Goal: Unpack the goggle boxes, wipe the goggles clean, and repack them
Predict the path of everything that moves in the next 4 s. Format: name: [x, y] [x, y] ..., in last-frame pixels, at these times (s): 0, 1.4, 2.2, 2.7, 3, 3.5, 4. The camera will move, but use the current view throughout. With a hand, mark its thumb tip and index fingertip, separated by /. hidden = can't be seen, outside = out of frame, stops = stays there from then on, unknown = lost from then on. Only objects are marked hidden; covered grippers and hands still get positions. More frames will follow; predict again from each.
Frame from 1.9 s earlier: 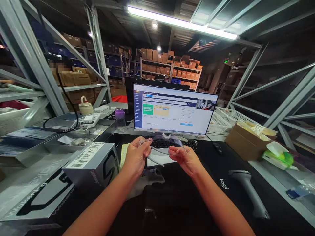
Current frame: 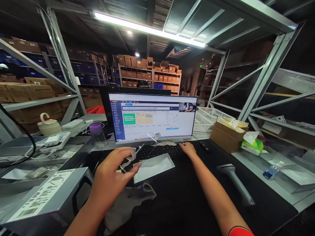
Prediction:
clear goggles: [138, 152] [143, 153] [141, 155] [155, 159] [157, 153] [161, 154] [157, 158]
white cleaning cloth: [167, 144] [168, 153] [140, 168] [156, 165] [163, 157] [164, 155] [160, 162]
left hand: [138, 161]/[135, 155] [141, 161]/[139, 157] [137, 164]/[138, 161] [151, 171]/[150, 166] [155, 170]/[157, 168] [156, 171]/[157, 167] [150, 170]/[153, 168]
right hand: [179, 145]/[181, 146] [181, 146]/[176, 145] [155, 165]/[147, 174] [157, 169]/[169, 176] [168, 153]/[180, 159] [168, 153]/[178, 156] [162, 164]/[172, 164]

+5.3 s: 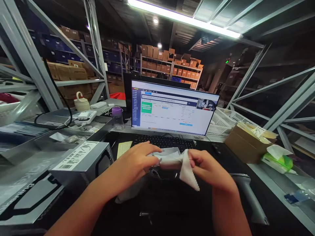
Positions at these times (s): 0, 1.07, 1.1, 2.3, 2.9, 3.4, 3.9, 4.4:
clear goggles: [166, 167] [165, 176] [165, 176] [167, 172] [168, 168] [161, 169] [160, 173] [172, 145]
white cleaning cloth: [186, 168] [175, 185] [176, 186] [176, 178] [182, 180] [165, 175] [166, 182] [174, 151]
left hand: [150, 162]/[155, 168] [159, 166]/[160, 172] [159, 166]/[161, 173] [156, 165]/[162, 173] [159, 164]/[158, 171] [162, 169]/[165, 169] [164, 168]/[163, 170] [152, 149]/[152, 138]
right hand: [187, 166]/[196, 167] [177, 184]/[195, 175] [180, 185]/[199, 174] [173, 183]/[191, 177] [188, 184]/[196, 170] [167, 174]/[178, 176] [168, 174]/[177, 177] [185, 158]/[190, 162]

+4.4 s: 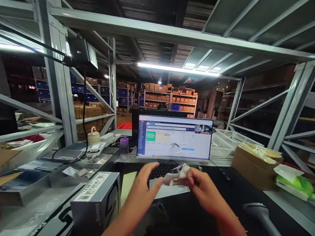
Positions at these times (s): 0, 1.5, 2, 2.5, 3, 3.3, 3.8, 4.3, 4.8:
clear goggles: [176, 170] [167, 179] [172, 174] [177, 180] [174, 180] [172, 178] [172, 180] [171, 187] [167, 203]
white cleaning cloth: [178, 176] [173, 182] [174, 180] [181, 178] [176, 180] [172, 179] [175, 177] [206, 169] [176, 207]
left hand: [158, 175]/[158, 164] [164, 185]/[166, 165] [164, 187]/[170, 167] [166, 196]/[176, 171] [165, 190]/[174, 168] [163, 187]/[169, 164] [160, 184]/[170, 168] [157, 181]/[165, 169] [164, 193]/[170, 191]
right hand: [189, 182]/[194, 186] [176, 185]/[184, 193] [179, 181]/[182, 184] [180, 173]/[192, 183] [176, 176]/[189, 187] [173, 177]/[184, 192] [181, 170]/[193, 179] [202, 172]/[219, 182] [173, 206]/[190, 204]

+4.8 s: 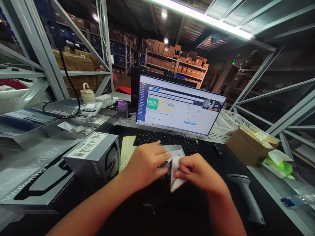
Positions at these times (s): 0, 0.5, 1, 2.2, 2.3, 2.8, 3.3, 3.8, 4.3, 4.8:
clear goggles: [167, 170] [168, 170] [168, 169] [162, 169] [163, 170] [174, 150] [173, 153] [182, 153] [178, 153] [177, 152]
white cleaning cloth: [176, 174] [176, 176] [176, 173] [172, 176] [166, 176] [180, 156] [180, 155] [191, 152] [182, 160] [185, 145]
left hand: [165, 161]/[172, 160] [166, 161]/[173, 160] [165, 159]/[172, 158] [161, 160]/[169, 159] [164, 160]/[172, 159] [170, 166]/[174, 145] [162, 167]/[174, 151] [169, 168]/[185, 157] [166, 170]/[181, 157] [165, 164]/[177, 153]
right hand: [173, 173]/[191, 174] [174, 175]/[191, 173] [173, 170]/[190, 171] [172, 174]/[185, 175] [170, 171]/[180, 174] [184, 152]/[193, 157] [171, 163]/[186, 170] [192, 142]/[203, 153] [179, 157]/[196, 162] [183, 143]/[191, 154]

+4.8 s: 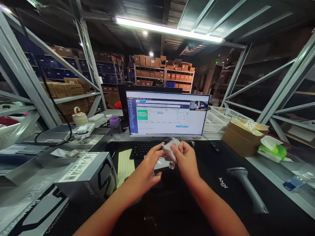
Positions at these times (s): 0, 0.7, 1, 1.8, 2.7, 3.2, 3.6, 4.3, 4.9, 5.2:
clear goggles: [166, 157] [167, 158] [166, 157] [155, 174] [149, 157] [155, 160] [161, 158] [166, 152] [169, 154] [170, 156]
white cleaning cloth: [172, 149] [180, 155] [177, 151] [173, 178] [198, 149] [205, 171] stops
left hand: [157, 172]/[166, 158] [154, 176]/[169, 165] [158, 170]/[168, 157] [149, 173]/[162, 150] [146, 154]/[146, 150] [150, 156]/[152, 152] [158, 166]/[152, 137] [151, 153]/[155, 156] [154, 149]/[156, 150] [155, 153]/[157, 154]
right hand: [169, 147]/[179, 156] [178, 142]/[189, 149] [177, 141]/[187, 152] [176, 179]/[179, 181] [195, 148]/[194, 145] [172, 153]/[167, 154] [171, 147]/[169, 149] [176, 143]/[174, 142] [183, 148]/[182, 144] [182, 149]/[181, 145]

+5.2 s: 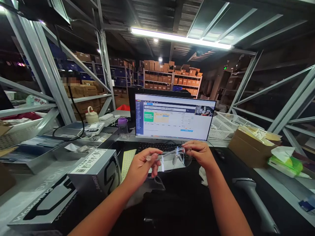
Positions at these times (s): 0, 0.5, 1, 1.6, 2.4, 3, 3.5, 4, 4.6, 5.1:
clear goggles: [173, 158] [182, 152] [180, 136] [158, 138] [177, 153] [172, 151] [179, 153] [183, 155] [185, 155] [174, 154]
white cleaning cloth: [203, 176] [203, 176] [203, 176] [207, 169] [210, 163] [174, 157] [184, 153] [186, 153] [188, 155] [175, 161]
left hand: [159, 153]/[161, 155] [167, 162]/[166, 153] [179, 167]/[174, 156] [160, 147]/[157, 142] [175, 168]/[178, 160] [171, 166]/[173, 155] [177, 168]/[182, 162] [176, 168]/[181, 162] [176, 169]/[182, 164] [170, 165]/[175, 158]
right hand: [185, 152]/[185, 148] [197, 148]/[197, 144] [195, 142]/[193, 139] [181, 150]/[177, 141] [210, 162]/[212, 170] [176, 159]/[175, 163] [187, 146]/[195, 160] [189, 147]/[198, 159] [194, 148]/[200, 159] [173, 162]/[181, 177]

